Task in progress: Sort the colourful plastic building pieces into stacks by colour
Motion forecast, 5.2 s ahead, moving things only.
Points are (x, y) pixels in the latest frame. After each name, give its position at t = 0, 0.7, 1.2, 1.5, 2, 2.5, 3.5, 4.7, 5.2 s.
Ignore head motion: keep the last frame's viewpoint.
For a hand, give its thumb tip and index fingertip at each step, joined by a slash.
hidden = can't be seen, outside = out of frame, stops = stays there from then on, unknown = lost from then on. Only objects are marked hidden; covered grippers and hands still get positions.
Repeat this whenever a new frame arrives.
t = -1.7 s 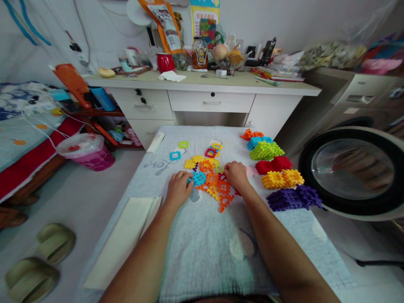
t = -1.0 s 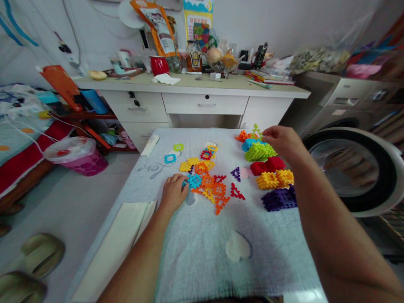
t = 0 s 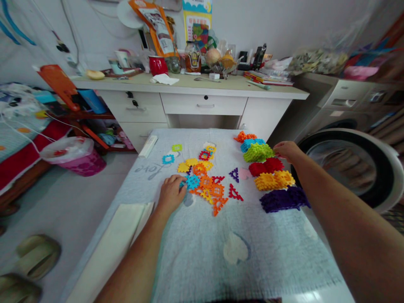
green square piece: (177, 147) (177, 147) (174, 148) (181, 154) (185, 155) (183, 156) (220, 168) (272, 147) (271, 146)
left hand: (185, 186)/(187, 182) (183, 185)/(187, 182) (169, 180)/(172, 173) (171, 180)/(173, 173) (174, 180)/(175, 174) (175, 180)/(176, 175) (175, 181)/(178, 175) stops
right hand: (274, 151)/(272, 152) (205, 148)/(202, 149) (182, 155)/(176, 152) (185, 156)/(183, 153) (189, 150)/(186, 149) (183, 157)/(183, 155) (223, 174)/(222, 165) (277, 151)/(269, 145) (275, 149)/(266, 140)

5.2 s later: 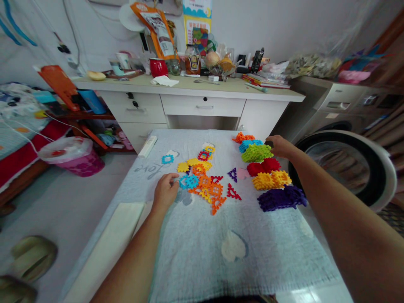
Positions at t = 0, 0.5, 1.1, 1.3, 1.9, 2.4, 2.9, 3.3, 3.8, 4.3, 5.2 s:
purple triangle piece: (233, 175) (233, 175) (228, 175) (228, 177) (231, 177) (229, 182) (268, 180) (282, 199) (286, 201) hidden hidden
right hand: (273, 150)/(264, 141) (232, 191)/(228, 180) (232, 181)/(229, 171) (227, 182)/(226, 172) (234, 175)/(231, 175) (234, 185)/(231, 176) (274, 186)/(274, 185) (283, 201)/(283, 203) (285, 202)/(281, 201) (233, 193)/(229, 193) (192, 171)/(192, 170)

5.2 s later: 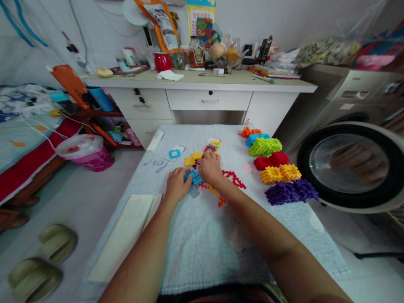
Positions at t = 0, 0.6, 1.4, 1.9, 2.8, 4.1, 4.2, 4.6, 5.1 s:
purple building piece: (196, 164) (199, 157) (285, 176) (306, 187) hidden hidden hidden hidden hidden
red triangle piece: (238, 182) (238, 182) (238, 182) (238, 182) (235, 179) (271, 151) (284, 154) (285, 157) (285, 157)
left hand: (191, 177)/(191, 171) (189, 178)/(189, 170) (190, 178)/(189, 172) (189, 178)/(189, 172) (189, 178)/(189, 174) (188, 175)/(183, 164) stops
right hand: (199, 165)/(199, 164) (200, 161)/(203, 157) (294, 184)/(294, 182) (315, 192)/(314, 188) (242, 183)/(237, 182) (282, 154)/(278, 152) (289, 153)/(285, 153) (291, 156)/(286, 156) (293, 154)/(288, 152)

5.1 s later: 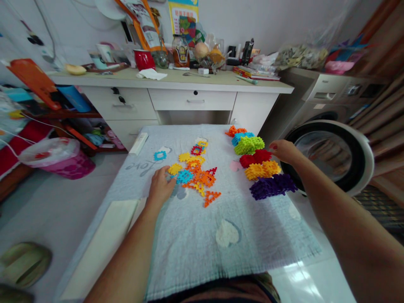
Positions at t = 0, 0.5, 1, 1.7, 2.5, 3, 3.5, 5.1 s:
orange triangle piece: (211, 198) (211, 198) (209, 194) (211, 180) (216, 173) (217, 172) (215, 171) hidden
left hand: (175, 178)/(170, 168) (174, 178)/(171, 169) (174, 179)/(172, 169) (177, 182)/(176, 170) (187, 186)/(178, 169) (188, 185)/(175, 167) (183, 168)/(179, 159) (181, 166)/(181, 160)
right hand: (274, 151)/(270, 149) (221, 190)/(218, 186) (219, 195)/(215, 194) (217, 185)/(215, 181) (219, 179)/(221, 177) (219, 178)/(221, 175) (222, 175)/(222, 173) unknown

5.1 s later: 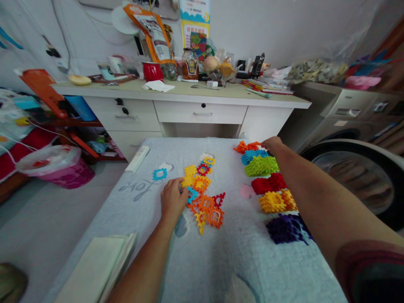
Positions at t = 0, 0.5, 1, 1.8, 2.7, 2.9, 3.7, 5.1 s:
orange square piece: (201, 184) (201, 184) (201, 184) (207, 176) (222, 179) (225, 172) (255, 144) hidden
left hand: (183, 188)/(184, 181) (183, 188)/(184, 181) (180, 187)/(183, 181) (180, 187)/(183, 181) (165, 185)/(168, 176) (168, 185)/(170, 177) stops

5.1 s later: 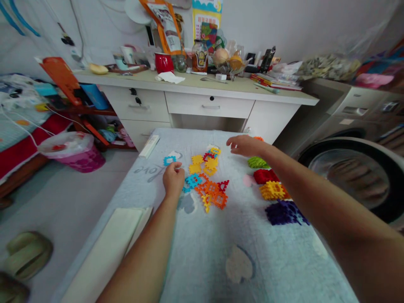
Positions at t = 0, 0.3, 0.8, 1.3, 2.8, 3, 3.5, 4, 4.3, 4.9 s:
yellow square piece: (211, 164) (210, 165) (216, 160) (276, 181) hidden hidden hidden hidden hidden hidden
orange square piece: (220, 199) (220, 199) (220, 199) (220, 199) (224, 192) (227, 194) (230, 194) (269, 138) (266, 133) (259, 139)
right hand: (233, 150)/(227, 147) (207, 167)/(213, 159) (216, 167)/(215, 156) (280, 187)/(267, 174) (229, 194)/(222, 192) (231, 191)/(226, 185) (231, 199)/(231, 192) (270, 146)/(265, 135) (269, 138)/(265, 131) (263, 141)/(259, 137)

